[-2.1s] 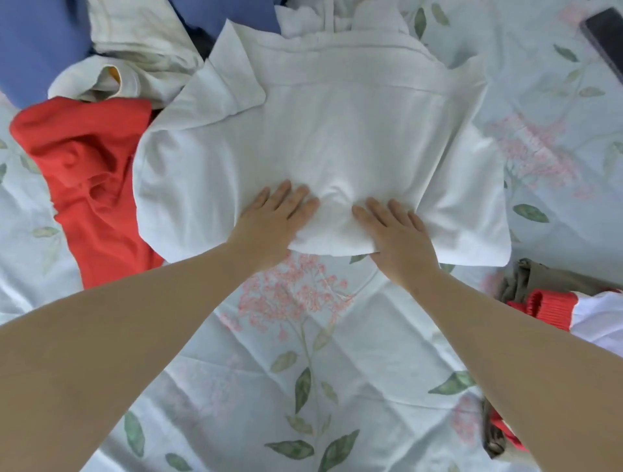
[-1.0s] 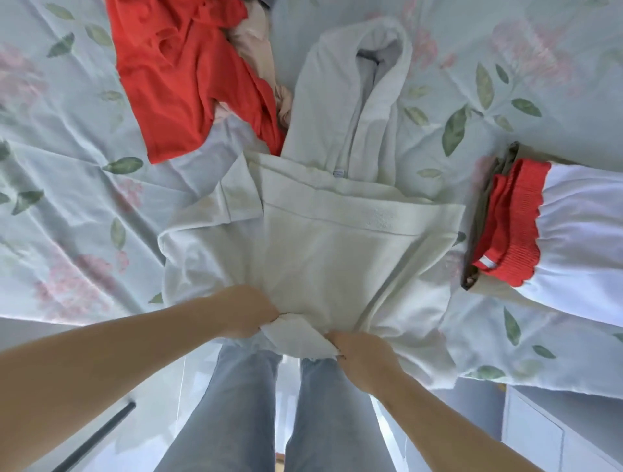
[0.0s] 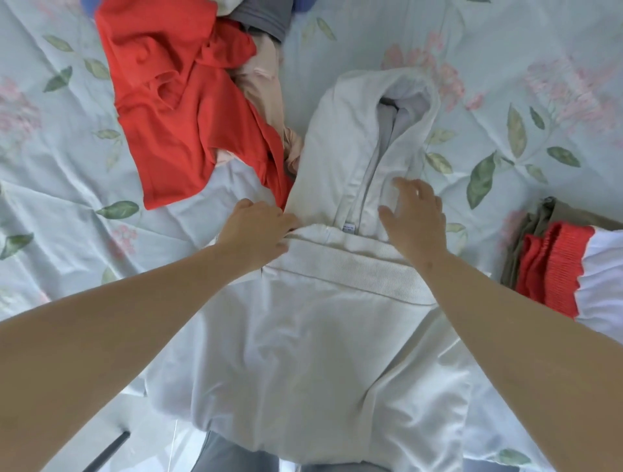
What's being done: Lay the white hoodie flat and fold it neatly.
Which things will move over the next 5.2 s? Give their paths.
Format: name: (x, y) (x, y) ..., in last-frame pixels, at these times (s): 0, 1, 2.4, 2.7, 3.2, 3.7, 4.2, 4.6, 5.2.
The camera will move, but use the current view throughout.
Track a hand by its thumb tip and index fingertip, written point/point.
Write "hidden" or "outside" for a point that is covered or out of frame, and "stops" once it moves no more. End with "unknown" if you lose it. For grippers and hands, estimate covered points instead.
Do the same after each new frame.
white hoodie with red stripes: (326, 316) (318, 343) (321, 338) (315, 340) (301, 334) (311, 333) (320, 340) (315, 337) (350, 323)
left hand: (289, 234)/(295, 217) (249, 210)/(287, 244) (275, 337)/(264, 329) (233, 301)/(221, 281) (196, 236)/(176, 223) (305, 286)/(296, 236) (347, 319)/(342, 274) (364, 343)/(370, 291) (346, 275)/(338, 241)
right hand: (382, 204)/(396, 174) (370, 367)/(361, 342) (383, 352)/(393, 340) (370, 325)/(390, 297) (342, 310)/(366, 281) (412, 321)/(434, 307) (493, 382)/(490, 375) (427, 370)/(439, 370) (487, 269)/(492, 264)

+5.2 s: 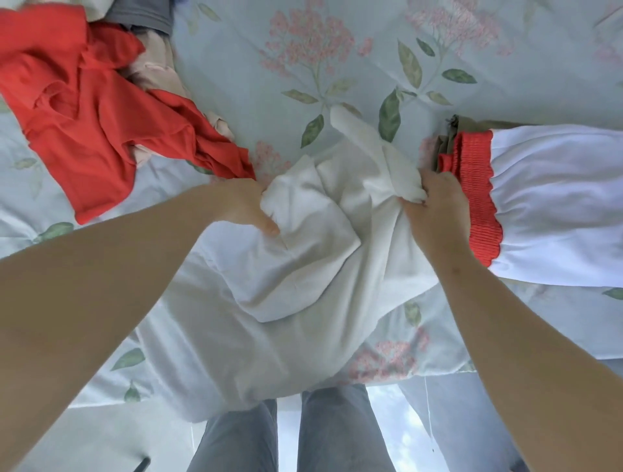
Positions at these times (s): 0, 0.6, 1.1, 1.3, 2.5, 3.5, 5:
white hoodie with red stripes: (297, 277) (292, 277) (274, 265) (263, 260) (297, 310) (270, 316) (311, 277)
left hand: (280, 233)/(271, 207) (317, 294)/(332, 238) (197, 110)/(210, 119) (190, 52)/(192, 69) (356, 268)/(352, 290) (271, 315)/(267, 333) (293, 232)/(279, 200)
right hand: (398, 190)/(404, 185) (364, 255)/(383, 230) (358, 197)/(359, 173) (362, 161)/(371, 132) (405, 326)/(388, 323) (419, 222)/(391, 230) (396, 271)/(405, 297)

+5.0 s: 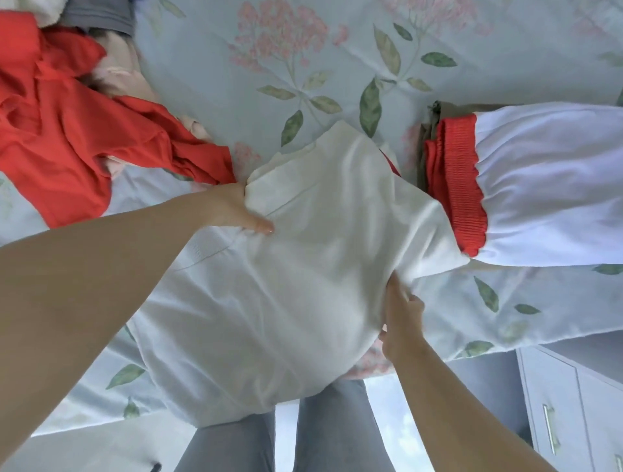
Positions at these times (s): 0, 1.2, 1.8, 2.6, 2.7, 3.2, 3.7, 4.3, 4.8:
white hoodie with red stripes: (302, 277) (304, 196) (313, 172) (313, 248) (312, 242) (314, 222) (315, 243) (312, 247) (316, 236)
left hand: (279, 234)/(263, 201) (213, 146)/(192, 163) (191, 108)/(207, 101) (228, 293)/(209, 298) (223, 261)/(198, 263) (206, 194)/(209, 200) (241, 186)/(234, 178) (245, 222)/(190, 217) (215, 232)/(212, 224)
right hand: (386, 265)/(399, 289) (367, 165)/(367, 167) (401, 126)/(400, 110) (387, 306)/(384, 294) (380, 264)/(384, 249) (396, 160)/(391, 182) (336, 155)/(346, 161) (354, 210)/(392, 205) (404, 188)/(401, 209)

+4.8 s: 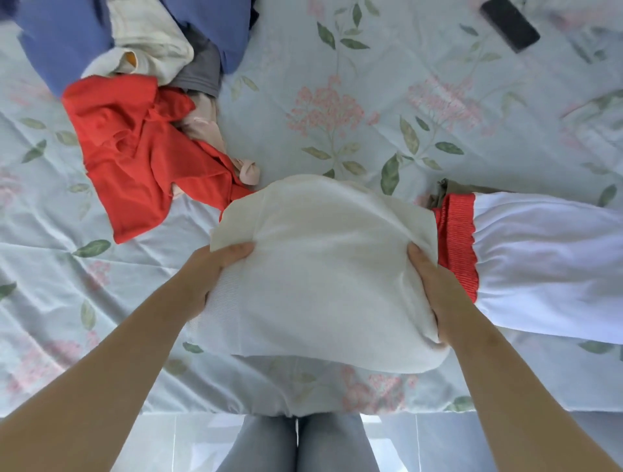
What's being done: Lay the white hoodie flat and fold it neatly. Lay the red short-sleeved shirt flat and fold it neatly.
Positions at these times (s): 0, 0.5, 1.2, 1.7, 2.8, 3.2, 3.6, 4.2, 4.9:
white hoodie with red stripes: (326, 277) (472, 296) (554, 255) (523, 260) (543, 271) (555, 218) stops
red short-sleeved polo shirt: (136, 151) (136, 151) (136, 151) (136, 151) (136, 151) (136, 151) (136, 151) (94, 127) outside
left hand: (260, 251)/(253, 247) (424, 232)/(403, 227) (572, 246)/(550, 211) (536, 297)/(508, 268) (509, 263)/(487, 240) (290, 261)/(286, 234) (202, 197)/(196, 187) (73, 79)/(99, 107) unknown
right hand: (408, 242)/(404, 259) outside/(607, 309) (620, 260)/outside (572, 291)/(569, 280) (550, 252)/(545, 229) (363, 258)/(365, 225) (280, 243)/(280, 216) (244, 205)/(247, 160) (66, 191)/(60, 96)

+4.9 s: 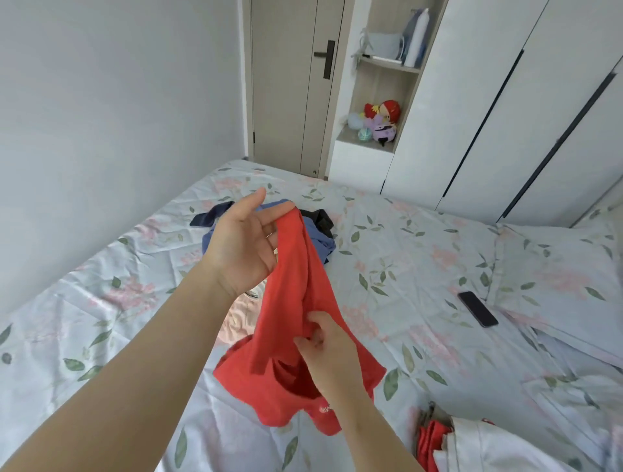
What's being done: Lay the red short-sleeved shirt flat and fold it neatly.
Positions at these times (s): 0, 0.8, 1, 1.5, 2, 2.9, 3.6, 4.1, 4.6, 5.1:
red short-sleeved polo shirt: (297, 331) (328, 372) (334, 367) (326, 337) (346, 388) (307, 346) (358, 358) (328, 362) (351, 359) (357, 341)
left hand: (267, 193)/(298, 208) (342, 316)/(335, 314) (336, 273)/(327, 291) (282, 213)/(298, 225) (355, 336)/(356, 305) (337, 237)/(331, 253) (317, 284)/(323, 285) (335, 268)/(347, 254) (345, 316)/(345, 317) (323, 282)/(324, 254)
right hand: (291, 336)/(298, 312) (352, 290)/(349, 290) (375, 286)/(369, 291) (416, 292)/(409, 291) (395, 277)/(394, 278) (352, 282)/(353, 286) (442, 292)/(446, 284) (343, 299)/(345, 315) (404, 279)/(389, 264) (430, 277)/(432, 291)

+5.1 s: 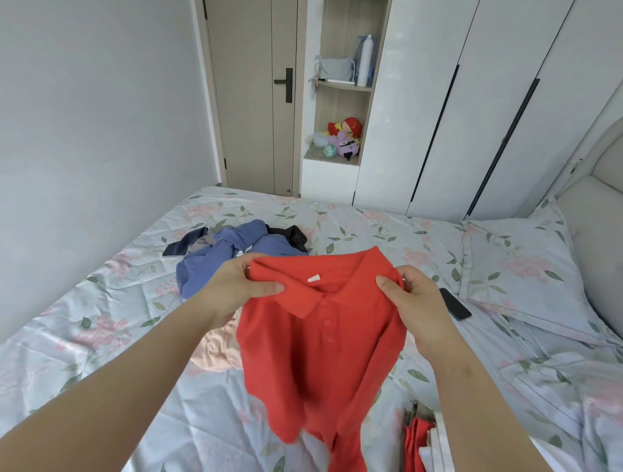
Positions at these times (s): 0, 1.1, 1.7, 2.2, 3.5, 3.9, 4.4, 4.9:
red short-sleeved polo shirt: (321, 346) (124, 422) outside (268, 405) (291, 401) stops
left hand: (280, 291)/(280, 264) (57, 239)/(54, 248) (181, 327)/(175, 332) (243, 320)/(245, 321) (306, 395)/(300, 357) (307, 395)/(299, 357) (307, 395)/(300, 357) (301, 389)/(301, 360)
right hand: (376, 274)/(379, 287) (301, 311)/(274, 311) (329, 386)/(320, 387) (340, 346)/(335, 346) (367, 357)/(375, 358) (368, 376)/(372, 381) (359, 371)/(358, 368) (369, 380)/(379, 358)

